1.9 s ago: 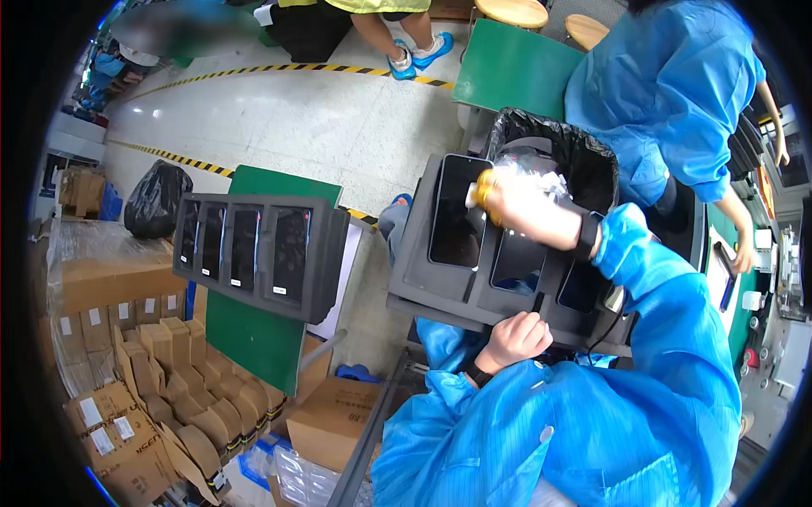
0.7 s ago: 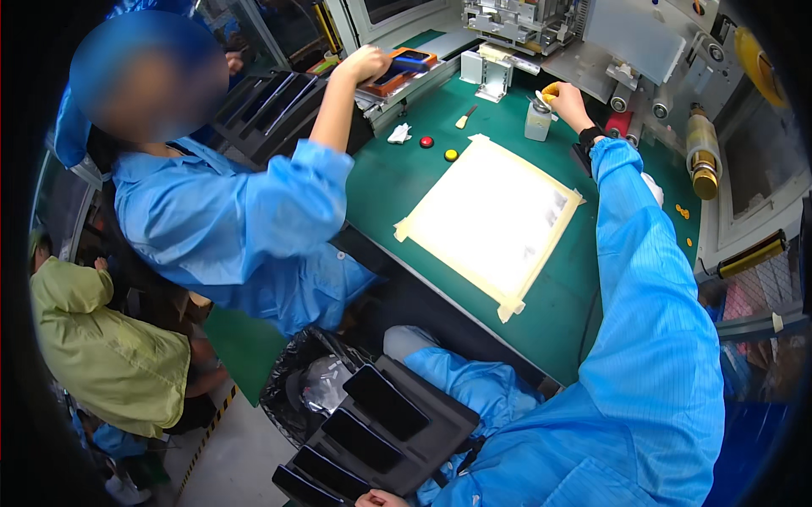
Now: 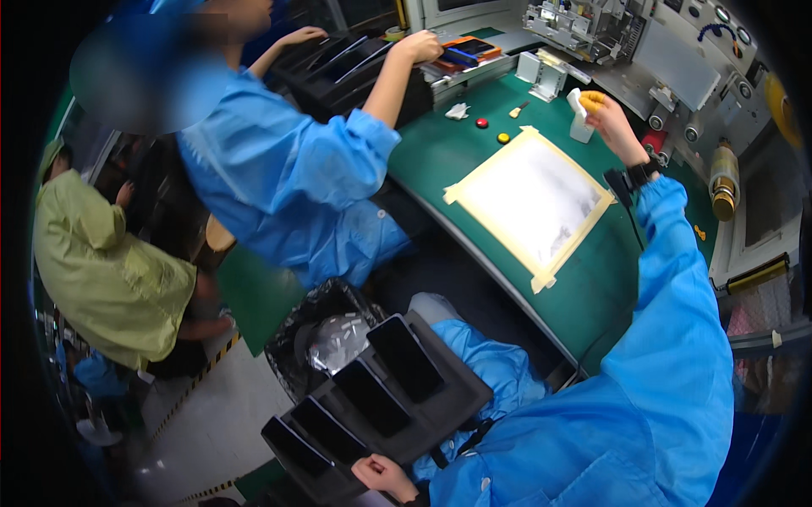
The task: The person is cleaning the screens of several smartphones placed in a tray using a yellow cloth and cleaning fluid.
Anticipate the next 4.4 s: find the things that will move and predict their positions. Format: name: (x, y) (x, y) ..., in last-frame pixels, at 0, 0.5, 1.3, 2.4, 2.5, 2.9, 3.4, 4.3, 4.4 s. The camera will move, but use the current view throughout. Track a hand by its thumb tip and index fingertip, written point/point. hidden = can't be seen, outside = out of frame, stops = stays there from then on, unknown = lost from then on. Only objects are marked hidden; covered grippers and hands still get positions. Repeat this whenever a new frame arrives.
small white wiping cloth: (576, 101) (354, 374) (319, 458) (325, 471) (283, 440) (323, 458) (261, 405) (339, 474) (335, 470)
black foam tray with four bare phones: (374, 408) (370, 421) (352, 431) stops
left hand: (373, 456)/(377, 462) (395, 447)/(394, 451) (410, 448)/(404, 451) (405, 448)/(402, 453) (404, 448)/(402, 455) (403, 450)/(401, 455) (411, 449)/(404, 451) (403, 447)/(400, 453) (402, 448)/(400, 454)
right hand: (582, 106)/(575, 96) (346, 359)/(336, 353) (332, 454)/(320, 457) (336, 470)/(327, 466) (291, 436)/(284, 434) (334, 455)/(324, 453) (269, 407)/(266, 402) (346, 470)/(342, 469) (342, 465)/(336, 464)

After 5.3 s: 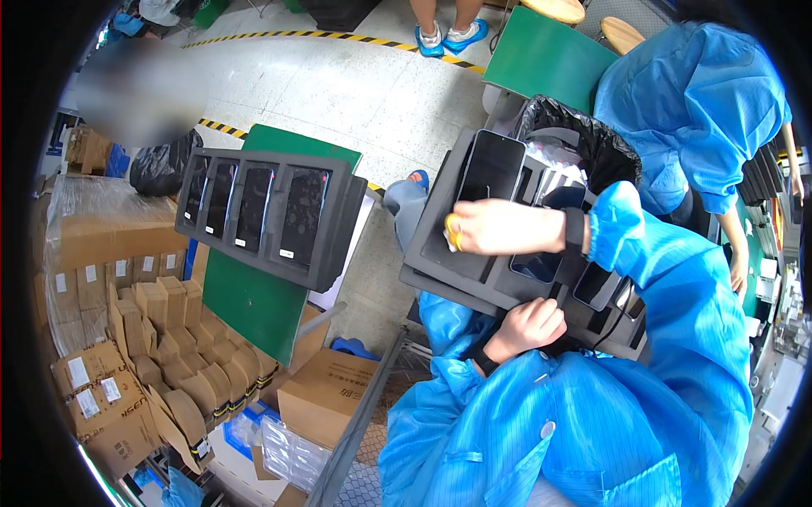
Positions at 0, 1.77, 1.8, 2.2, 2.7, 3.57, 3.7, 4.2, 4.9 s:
small white wiping cloth: (450, 237) (490, 104) (487, 108) (488, 101) (543, 114) (643, 343) (659, 384) (615, 479) (624, 487)
black foam tray with four bare phones: (530, 247) (530, 246) (529, 247) (526, 243) (541, 250) (616, 301) (675, 347) (690, 429) (695, 423)
left hand: (558, 314)/(554, 316) (555, 315)/(551, 318) (555, 314)/(550, 319) (552, 315)/(549, 317) (555, 309)/(549, 317) (415, 254)/(408, 228) (555, 235)/(560, 233) (706, 334)/(722, 326) (702, 363)/(714, 360)
right hand: (470, 247)/(465, 238) (489, 157)/(482, 148) (491, 144)/(484, 133) (501, 114)/(498, 104) (558, 126)/(553, 112) (648, 347)/(642, 344) (663, 383)/(660, 377) (615, 484)/(619, 480) (624, 489)/(628, 488)

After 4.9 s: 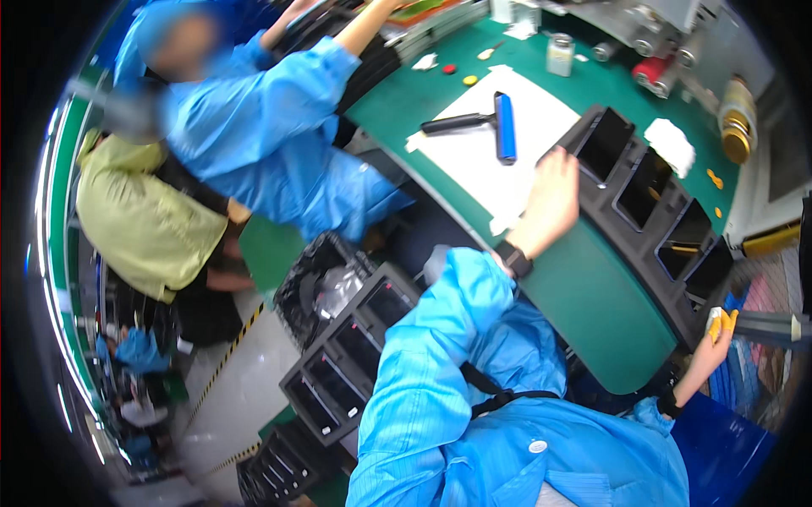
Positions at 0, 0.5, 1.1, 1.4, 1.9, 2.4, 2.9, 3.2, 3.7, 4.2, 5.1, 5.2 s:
small white wiping cloth: (714, 319) (421, 325) (401, 305) (404, 305) (399, 280) (397, 286) (361, 317) hidden hidden hidden hidden hidden
black foam tray with four bare phones: (651, 218) (618, 221) stops
black smartphone: (388, 304) (394, 320) (403, 315) (407, 319) (403, 293) (400, 296) (377, 310) stops
clear protective film with label: hidden (314, 403) (314, 403) (314, 403) (314, 403) (317, 397) (302, 394) (300, 397) (288, 405) hidden hidden hidden
clear protective film with label: hidden (338, 381) (338, 381) (341, 380) (340, 371) (341, 364) (341, 364) (342, 363) (338, 377) hidden hidden hidden
clear protective film with label: hidden (364, 352) (353, 343) (352, 338) (352, 338) (352, 338) (352, 338) (352, 338) (352, 338) (352, 338) (361, 343) (361, 344)
clear protective film with label: hidden (402, 316) (409, 311) (412, 316) (407, 290) (402, 294) (376, 310) (374, 306) (374, 306) (374, 306) (399, 301) (399, 303)
left hand: (563, 186)/(567, 161) (371, 349)/(356, 345) (348, 338)/(343, 336) (341, 354)/(323, 355) (349, 366)/(308, 369) (336, 389)/(303, 393) (303, 380)/(282, 381) (294, 370)/(293, 361) (291, 412)/(286, 406) (323, 482)/(323, 473) (343, 323)/(342, 317) (343, 326)/(342, 321)
right hand: (715, 322)/(720, 312) (424, 326)/(419, 317) (409, 308)/(401, 298) (407, 304)/(401, 302) (400, 278)/(395, 273) (396, 281)/(392, 278) (355, 314)/(348, 316) (327, 343)/(330, 329) (334, 384)/(331, 377) (333, 422)/(331, 414) (394, 271)/(395, 261) (398, 272)/(392, 263)

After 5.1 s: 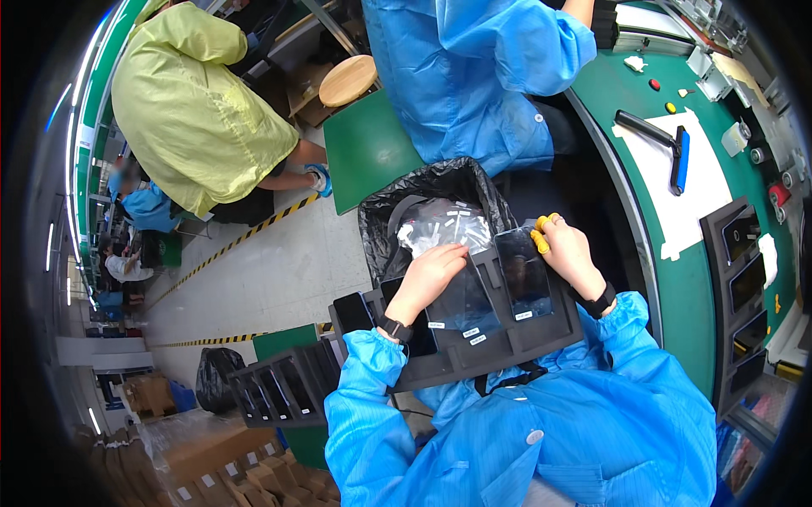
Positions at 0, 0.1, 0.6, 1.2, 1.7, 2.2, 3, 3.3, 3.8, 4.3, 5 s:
small white wiping cloth: hidden hidden hidden (558, 290) (514, 271) (507, 280) (526, 303) (527, 231) (523, 278) (534, 328) (523, 219)
clear protective film with label: (462, 298) (462, 299) (479, 372) (439, 250) hidden hidden hidden hidden hidden hidden hidden
clear protective film with label: (524, 271) (524, 273) (516, 346) (439, 251) hidden hidden hidden hidden hidden hidden hidden
left hand: (457, 269)/(460, 263) (456, 274)/(459, 267) (452, 418)/(462, 407) (396, 228)/(406, 212) (446, 251)/(450, 230) (511, 352)/(509, 349) stops
right hand: (536, 238)/(540, 229) (540, 241)/(537, 229) (534, 366)/(533, 359) (562, 290)/(546, 274) (527, 275)/(520, 267) (528, 282)/(510, 277) (543, 303)/(534, 299) (539, 237)/(531, 228) (538, 283)/(528, 276) (551, 330)/(542, 327) (536, 227)/(527, 218)

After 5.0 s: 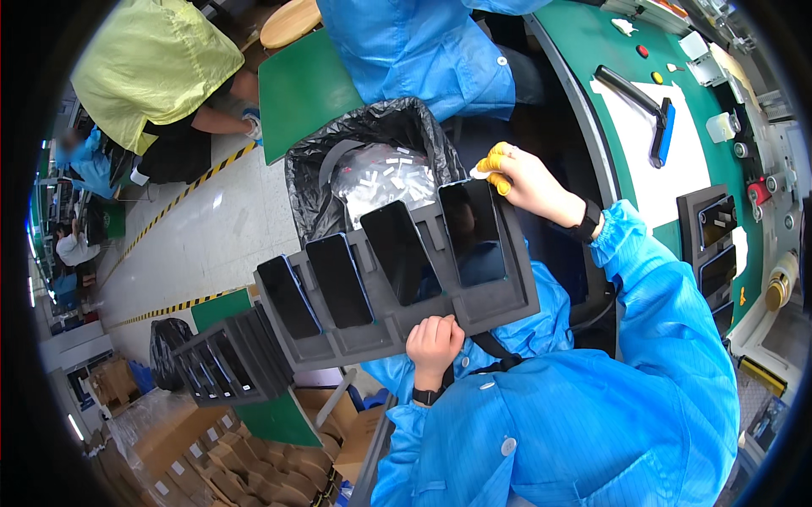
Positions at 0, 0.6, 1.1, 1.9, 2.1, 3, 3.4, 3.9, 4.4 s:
small white wiping cloth: (478, 171) (496, 215) (484, 239) (441, 234) (424, 274) (425, 258) (415, 268) (391, 248) (369, 206)
right hand: (493, 181)/(483, 170) (507, 216)/(499, 208) (501, 245)/(487, 236) (458, 238)/(442, 229) (440, 278)/(427, 271) (444, 259)/(427, 254) (435, 268)/(418, 263) (412, 255)/(400, 245) (387, 215)/(378, 207)

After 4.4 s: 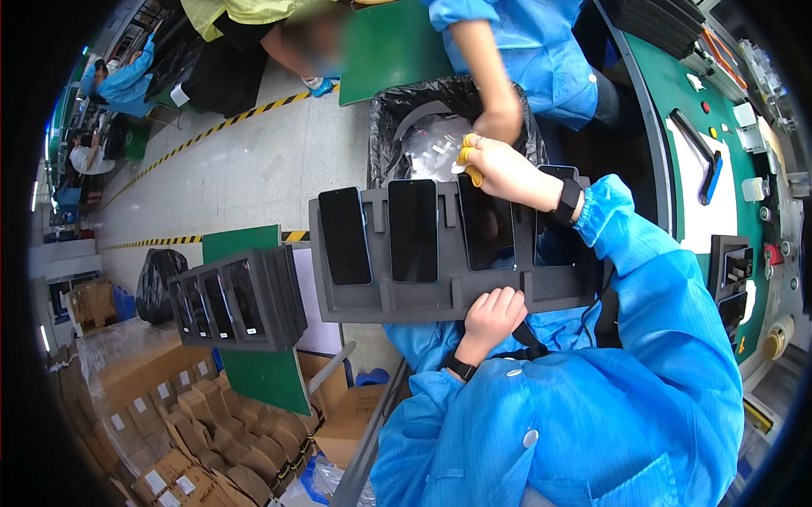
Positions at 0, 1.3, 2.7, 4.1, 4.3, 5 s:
small white wiping cloth: (458, 166) (493, 178) (432, 193) (403, 278) (400, 266) (411, 271)
black foam tray: (453, 253) (456, 252) (448, 254) (435, 253) stops
left hand: (519, 300)/(517, 298) (520, 300)/(516, 299) (466, 308)/(463, 306) stops
right hand: (473, 180)/(467, 170) (503, 198)/(492, 189) (442, 198)/(432, 188) (418, 263)/(407, 258) (417, 265)/(403, 262) (433, 269)/(420, 266)

